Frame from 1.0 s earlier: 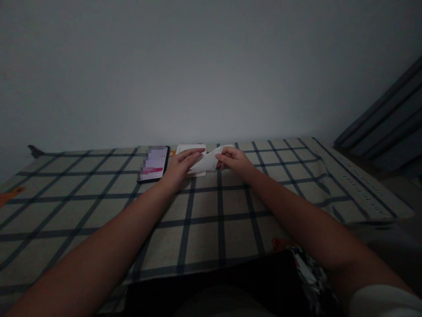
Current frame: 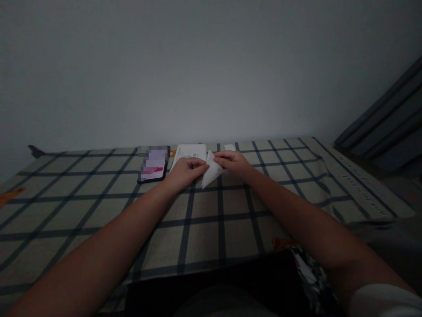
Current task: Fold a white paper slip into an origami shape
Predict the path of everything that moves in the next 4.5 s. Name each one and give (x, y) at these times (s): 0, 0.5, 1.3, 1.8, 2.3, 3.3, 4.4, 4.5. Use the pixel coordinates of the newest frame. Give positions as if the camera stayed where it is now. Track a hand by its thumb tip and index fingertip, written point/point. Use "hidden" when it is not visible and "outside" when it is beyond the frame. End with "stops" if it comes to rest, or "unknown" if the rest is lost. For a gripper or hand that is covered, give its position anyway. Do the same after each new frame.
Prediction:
left hand: (211, 167)/(210, 170) (212, 170)/(209, 175) (211, 165)/(205, 172) (211, 164)/(208, 170) (210, 164)/(207, 171) (210, 164)/(205, 171) (211, 166)/(211, 158) (210, 166)/(209, 156)
right hand: (214, 160)/(210, 160) (213, 161)/(212, 161) (213, 159)/(212, 163) (212, 162)/(214, 167) (211, 161)/(215, 166) (211, 162)/(217, 171) (211, 163)/(212, 157) (210, 166)/(210, 157)

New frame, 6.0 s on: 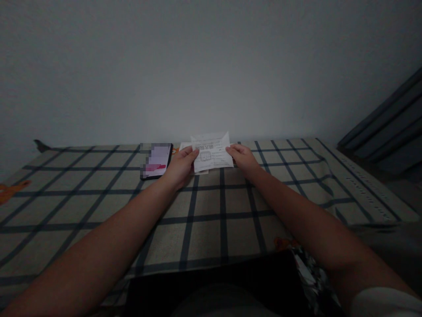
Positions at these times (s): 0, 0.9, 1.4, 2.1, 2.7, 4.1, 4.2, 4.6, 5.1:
white paper slip: (212, 151) (213, 148) (212, 148) (210, 150) (211, 149) (215, 160) (215, 163) (216, 163) (214, 158)
left hand: (202, 150)/(206, 147) (199, 152)/(205, 151) (211, 155)/(206, 151) (210, 156)/(198, 140) (209, 155)/(202, 147) (209, 156)/(209, 153) (211, 160)/(210, 153) (216, 165)/(217, 164) (215, 163)/(214, 160)
right hand: (225, 149)/(226, 151) (222, 151)/(224, 156) (221, 152)/(224, 156) (219, 155)/(226, 162) (220, 152)/(222, 149) (223, 152)/(223, 152) (222, 153)/(222, 153) (222, 152)/(222, 147) (219, 154)/(218, 146)

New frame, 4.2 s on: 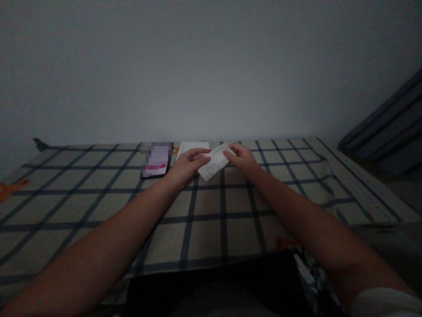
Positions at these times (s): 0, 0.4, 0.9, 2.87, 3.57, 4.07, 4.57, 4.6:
left hand: (212, 159)/(210, 152) (217, 164)/(218, 164) (215, 162)/(215, 160) (212, 158)/(209, 165) unknown
right hand: (222, 153)/(222, 153) (222, 152)/(223, 146) (219, 153)/(218, 145) (215, 159)/(222, 163) (217, 157)/(219, 162) (217, 157)/(221, 162) (217, 156)/(222, 158) (217, 157)/(222, 158)

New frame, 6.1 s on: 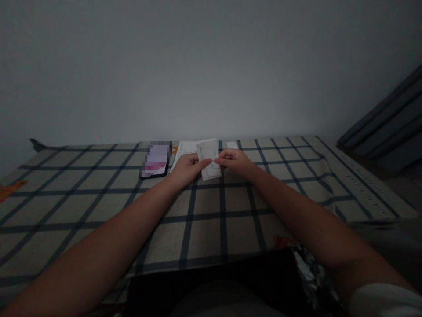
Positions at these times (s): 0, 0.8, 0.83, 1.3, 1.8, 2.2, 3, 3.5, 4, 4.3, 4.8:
white paper slip: (209, 159) (201, 153) (201, 154) (202, 157) (206, 166) (210, 170) (212, 177) (219, 177) (215, 169) (210, 164) (212, 169)
left hand: (212, 160)/(212, 164) (211, 157)/(210, 156) (210, 156)/(210, 155) (210, 156)/(208, 155) (213, 161)/(212, 162) (213, 160)/(211, 165) (213, 161)/(211, 165) (217, 168)/(215, 169) (213, 162)/(210, 164) (211, 157)/(207, 161) (215, 163)/(212, 163)

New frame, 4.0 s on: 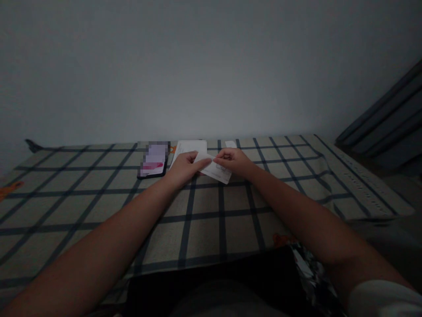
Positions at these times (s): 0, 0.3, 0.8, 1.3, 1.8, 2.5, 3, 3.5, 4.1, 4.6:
white paper slip: (213, 168) (209, 163) (211, 168) (212, 173) (205, 164) (209, 165) (211, 171) (213, 165) (217, 157) (212, 160)
left hand: (211, 161)/(209, 164) (209, 156)/(205, 160) (213, 162)/(211, 162) (214, 166)/(212, 166) (206, 158)/(202, 157) (209, 158)/(208, 157) (210, 164)/(209, 163) (203, 159)/(203, 159) (195, 149)/(195, 148) (202, 150)/(201, 157)
right hand: (213, 161)/(218, 163) (215, 158)/(216, 159) (215, 162)/(216, 161) (216, 167)/(217, 166) (223, 162)/(223, 162) (215, 162)/(216, 166) (214, 164)/(214, 165) (217, 157)/(219, 159) (223, 149)/(224, 151) (221, 151)/(220, 155)

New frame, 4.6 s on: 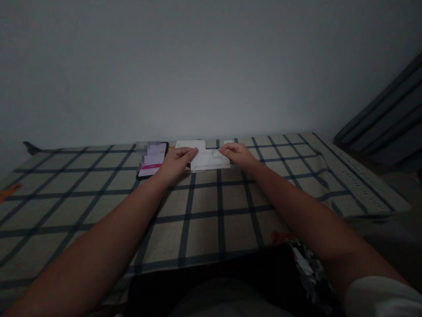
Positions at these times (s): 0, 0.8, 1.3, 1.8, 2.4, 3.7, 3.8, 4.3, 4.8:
left hand: (200, 150)/(199, 156) (201, 158)/(198, 141) (206, 159)/(198, 138) (203, 161)/(193, 136) (205, 156)/(196, 137) (206, 155)/(209, 150) (207, 157)/(208, 150) (202, 151)/(207, 151) (211, 165)/(209, 165)
right hand: (219, 150)/(218, 154) (216, 158)/(214, 153) (210, 166)/(209, 153) (220, 146)/(220, 156) (218, 150)/(220, 150) (215, 154)/(217, 153) (216, 151)/(218, 146) (218, 150)/(219, 153) (216, 152)/(217, 152)

